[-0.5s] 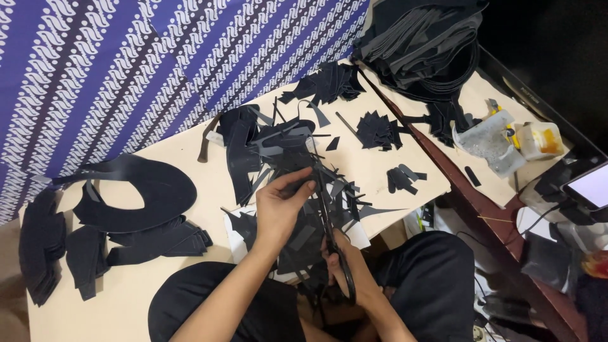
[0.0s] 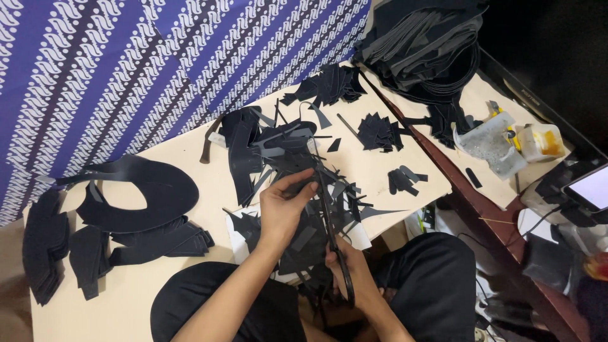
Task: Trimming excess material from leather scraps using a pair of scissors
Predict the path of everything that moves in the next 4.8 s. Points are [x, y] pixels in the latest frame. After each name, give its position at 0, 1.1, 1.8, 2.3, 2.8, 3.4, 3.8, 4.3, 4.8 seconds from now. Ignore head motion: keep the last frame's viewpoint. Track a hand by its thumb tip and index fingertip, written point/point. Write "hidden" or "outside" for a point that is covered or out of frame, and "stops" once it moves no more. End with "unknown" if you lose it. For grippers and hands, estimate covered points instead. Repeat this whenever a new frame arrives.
large black scissors: [333, 239] [336, 249] [340, 243] [341, 243] [343, 248] [348, 237] [346, 236] [342, 242] [334, 245]
small black leather scrap: [307, 184] [309, 180] [318, 186] [319, 186] [321, 182] [333, 189] [333, 189] [314, 189] [311, 202]
left hand: [314, 184]/[312, 171] [313, 191]/[316, 167] [319, 197]/[323, 173] [320, 197]/[322, 173] [321, 191]/[320, 166] [333, 200]/[329, 174] [334, 199]/[330, 174] [314, 184]/[315, 172] [312, 195]/[310, 204]
right hand: [326, 253]/[328, 261] [330, 265]/[320, 252] [343, 267]/[330, 264] [341, 264]/[331, 265] [343, 266]/[335, 275] [347, 254]/[334, 263] [343, 249]/[338, 266] [336, 258]/[334, 268] [334, 267]/[327, 264]

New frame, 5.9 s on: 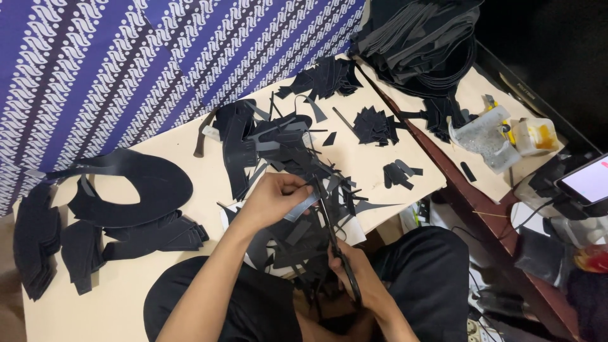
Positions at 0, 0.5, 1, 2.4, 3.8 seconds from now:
large black scissors: [334, 241] [349, 221] [394, 190] [332, 236] [336, 229]
small black leather scrap: [304, 202] [321, 218] [332, 185] [312, 172] [321, 178]
left hand: [311, 188]/[311, 205] [324, 225]/[318, 218] [332, 195]/[332, 185] [316, 186]/[314, 162] [324, 189]/[319, 164]
right hand: [330, 257]/[330, 264] [349, 235]/[336, 254] [337, 194]/[351, 196] [329, 253]/[327, 263] [330, 245]/[326, 255]

